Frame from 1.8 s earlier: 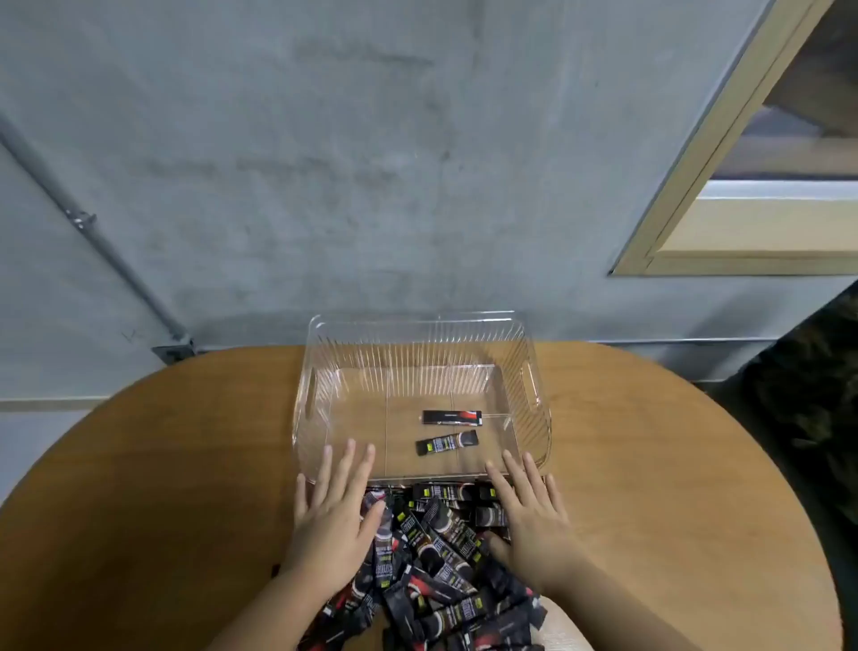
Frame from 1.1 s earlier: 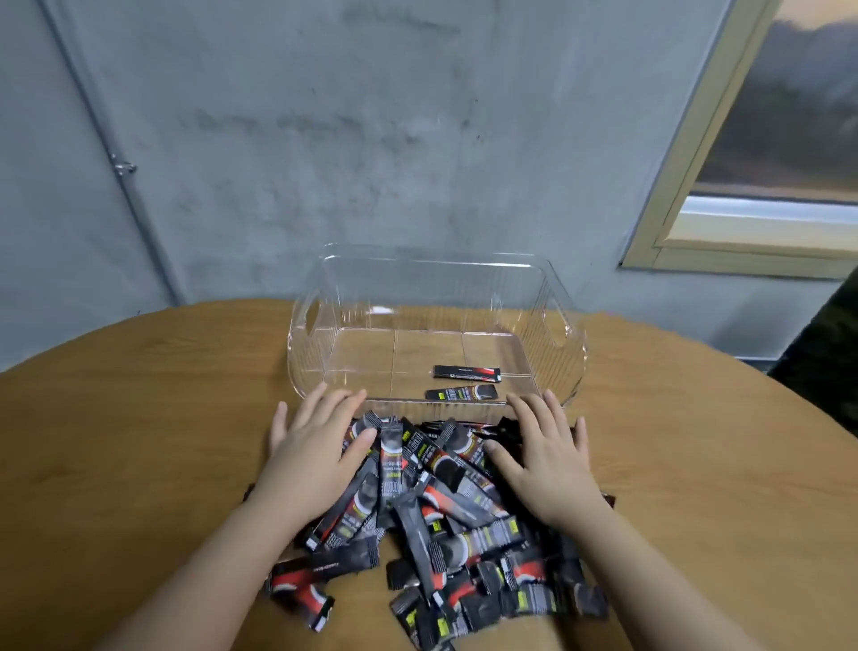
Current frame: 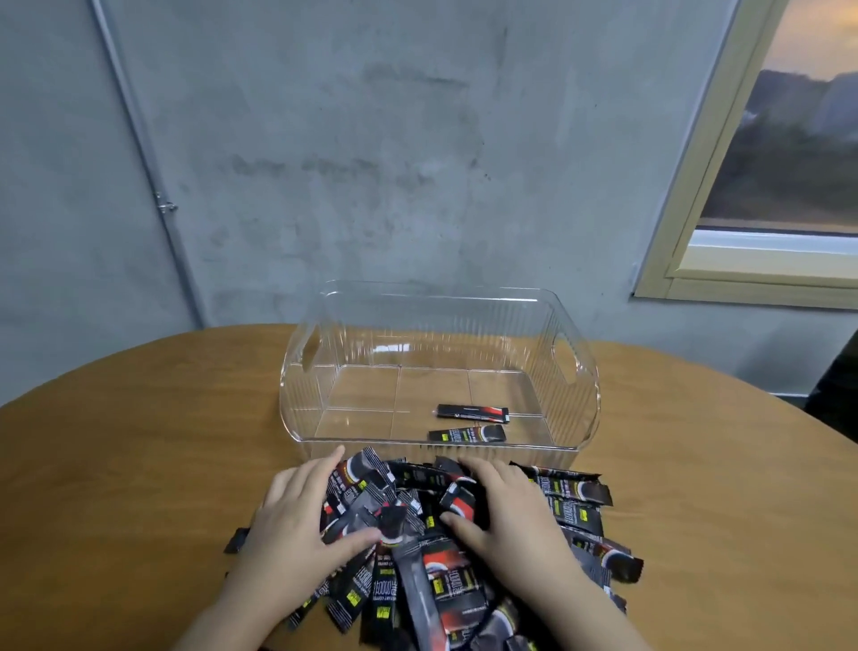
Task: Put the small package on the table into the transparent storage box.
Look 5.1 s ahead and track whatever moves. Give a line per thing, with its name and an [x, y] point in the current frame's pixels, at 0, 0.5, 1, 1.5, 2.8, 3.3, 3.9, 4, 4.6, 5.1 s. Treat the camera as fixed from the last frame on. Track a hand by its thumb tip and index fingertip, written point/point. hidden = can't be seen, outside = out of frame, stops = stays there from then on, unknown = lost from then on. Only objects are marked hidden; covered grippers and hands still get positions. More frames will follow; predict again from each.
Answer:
bunch of black coffee stick packets: [418, 537] [420, 502] [433, 499] [427, 564] [431, 489] [436, 549] [436, 549] [436, 549] [442, 545] [439, 528]
left hand: [377, 535]/[341, 431] [366, 456]/[363, 426] [424, 370]/[417, 319] [386, 484]/[396, 433] [355, 438]/[376, 390] [388, 393]/[374, 341] [336, 593]/[365, 518] [316, 629]/[349, 544] outside/[381, 533] [377, 617]/[376, 486]
right hand: [439, 503]/[453, 439] [454, 455]/[452, 416] [457, 363]/[474, 332] [459, 515]/[476, 456] [475, 435]/[479, 391] [445, 406]/[459, 359] outside/[497, 527] outside/[518, 546] outside/[506, 544] [495, 608]/[500, 528]

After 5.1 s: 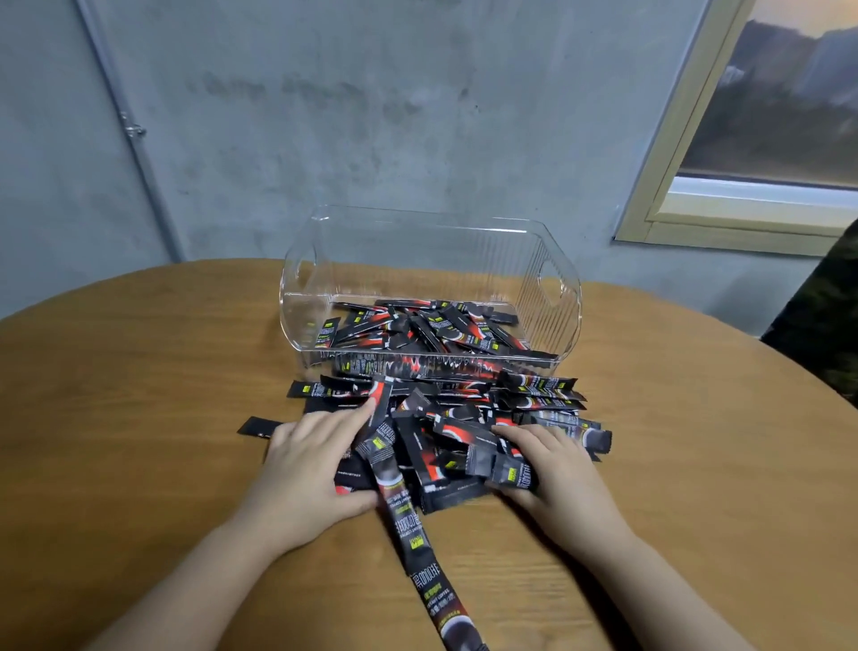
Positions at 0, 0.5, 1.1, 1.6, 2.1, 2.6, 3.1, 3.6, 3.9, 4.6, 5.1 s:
bunch of black coffee stick packets: [429, 443] [430, 426] [435, 316] [424, 426] [424, 426] [424, 426] [426, 423] [425, 355] [431, 301] [430, 415] [416, 428]
left hand: [381, 495]/[376, 390] [380, 407]/[391, 387] [396, 295]/[400, 269] [386, 368]/[390, 334] [375, 492]/[367, 383] [375, 445]/[382, 393] [346, 436]/[369, 385] [349, 359]/[370, 324] [390, 294]/[411, 258] [386, 368]/[390, 336] [395, 456]/[373, 360]
right hand: [483, 493]/[489, 429] [527, 445]/[503, 386] [498, 279]/[497, 251] [464, 364]/[474, 330] [484, 490]/[502, 383] [486, 450]/[473, 413] [516, 440]/[490, 414] [512, 358]/[499, 337] [489, 277]/[477, 263] [462, 411]/[466, 378] [425, 495]/[427, 382]

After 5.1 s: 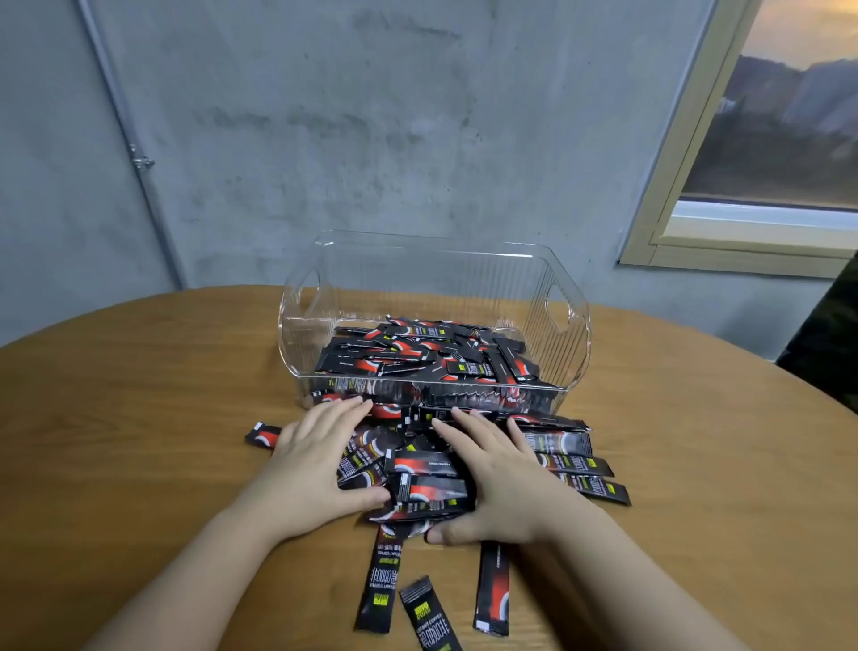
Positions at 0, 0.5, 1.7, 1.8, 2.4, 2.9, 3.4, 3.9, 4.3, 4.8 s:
bunch of black coffee stick packets: [418, 463] [425, 443] [434, 365] [434, 365] [434, 365] [437, 469] [436, 462] [435, 453] [439, 355] [424, 381]
left hand: [396, 494]/[374, 390] [364, 445]/[368, 397] [413, 354]/[412, 302] [403, 366]/[405, 333] [398, 489]/[405, 413] [384, 522]/[375, 415] [360, 469]/[374, 429] [328, 481]/[366, 443] [362, 349]/[379, 300] [372, 397]/[378, 388]
right hand: [429, 538]/[430, 413] [447, 482]/[441, 425] [481, 368]/[480, 328] [482, 389]/[485, 343] [529, 552]/[534, 427] [509, 535]/[526, 423] [497, 489]/[507, 429] [501, 454]/[506, 411] [482, 334]/[491, 302] [466, 384]/[477, 360]

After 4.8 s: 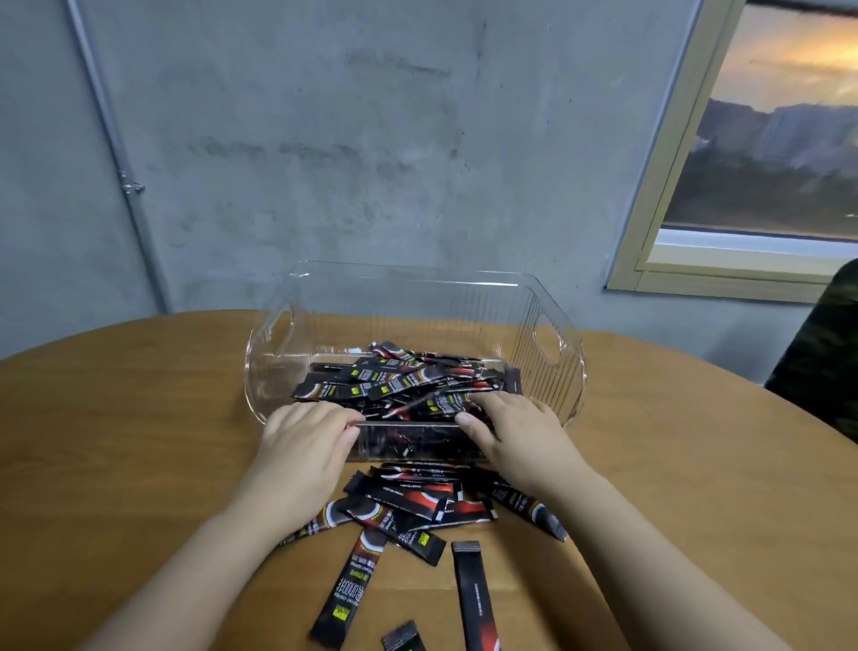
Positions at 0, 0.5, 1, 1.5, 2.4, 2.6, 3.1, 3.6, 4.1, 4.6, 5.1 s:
transparent plastic storage box: [414, 360] [414, 360] [414, 360] [414, 360] [414, 360] [414, 360] [414, 360] [414, 360] [414, 360] [427, 444] [415, 504]
bunch of black coffee stick packets: [413, 399] [413, 399] [417, 506] [423, 517] [420, 431] [423, 385] [405, 415] [405, 415] [405, 415] [417, 495] [406, 555]
black coffee stick packet: hidden hidden hidden hidden [324, 547] [324, 547] [324, 547] [332, 531] [368, 417] hidden hidden
left hand: [356, 424]/[364, 415] [394, 575]/[410, 489] [337, 573]/[325, 450] [422, 557]/[413, 452] [353, 502]/[364, 451] [372, 385]/[373, 361] [371, 431]/[376, 413] [348, 529]/[352, 521] [372, 387]/[371, 390] [417, 500]/[395, 415] outside/[392, 471]
right hand: [455, 410]/[466, 385] outside/[441, 489] [489, 573]/[512, 451] [464, 566]/[464, 486] [496, 435]/[510, 403] [495, 379]/[501, 350] [450, 415]/[456, 388] [458, 453]/[457, 422] [463, 476]/[471, 478] [505, 467]/[503, 472] [494, 504]/[506, 467]

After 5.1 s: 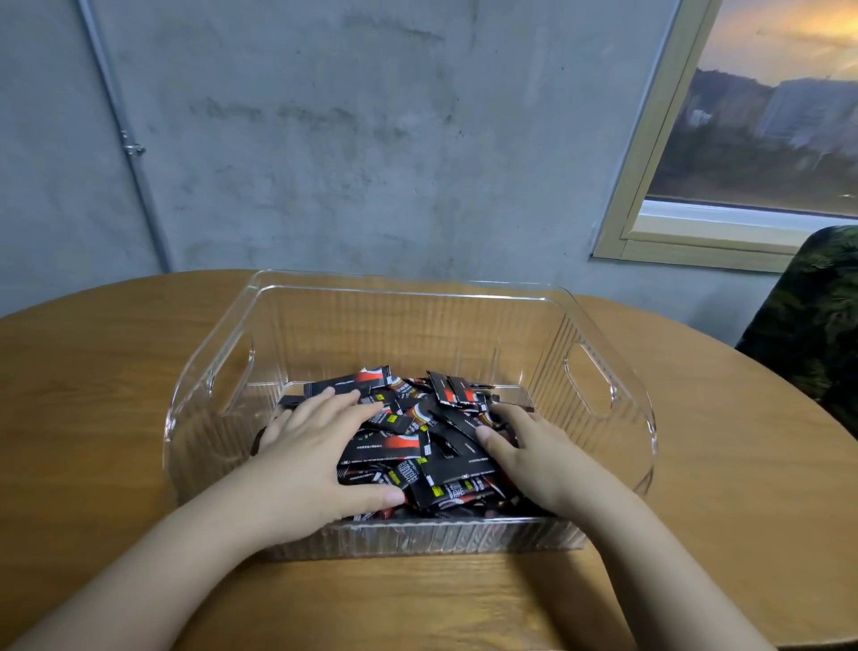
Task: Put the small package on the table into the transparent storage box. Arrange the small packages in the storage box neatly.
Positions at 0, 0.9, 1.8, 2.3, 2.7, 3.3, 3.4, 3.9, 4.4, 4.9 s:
transparent plastic storage box: [410, 413] [412, 396] stops
bunch of black coffee stick packets: [402, 446] [399, 443] [392, 443] [399, 449] [385, 447] [371, 436] [368, 436] [362, 432] [363, 424] [358, 430]
left hand: [402, 498]/[390, 392] [435, 433]/[436, 419] [515, 432]/[526, 402] [451, 421]/[452, 420] [399, 410]/[408, 379] [455, 462]/[467, 422] [453, 459]/[468, 434] [428, 442]/[435, 448] [468, 470]/[480, 423] [434, 474]/[405, 467]
right hand: [476, 421]/[488, 397] [517, 422]/[507, 398] [522, 429]/[538, 380] [514, 433]/[514, 405] [490, 440]/[471, 414] [478, 480]/[450, 421] [488, 454]/[472, 408] [496, 461]/[509, 461] [438, 499]/[458, 495] [502, 471]/[488, 486]

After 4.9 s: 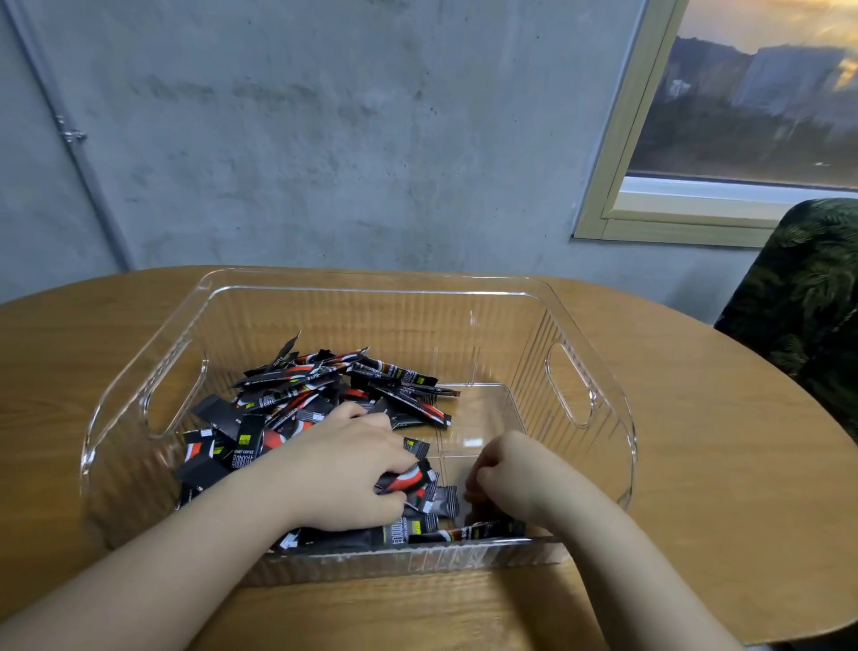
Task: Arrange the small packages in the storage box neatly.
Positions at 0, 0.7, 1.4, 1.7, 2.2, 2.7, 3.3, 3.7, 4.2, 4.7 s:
left hand: [409, 485]/[377, 480] [431, 519]/[446, 463] [400, 499]/[402, 505] [439, 545]/[434, 505] [391, 501]/[388, 482] [418, 447]/[440, 424] [347, 546]/[324, 554] [429, 523]/[443, 451] [426, 507]/[428, 498] [405, 443]/[443, 436]
right hand: [481, 476]/[467, 492] [435, 534]/[427, 492] [470, 498]/[448, 532] [459, 496]/[447, 501] [420, 490]/[430, 518] [414, 522]/[415, 543] [432, 506]/[441, 529] [423, 520]/[426, 539] [429, 473]/[432, 486] [453, 472]/[457, 485]

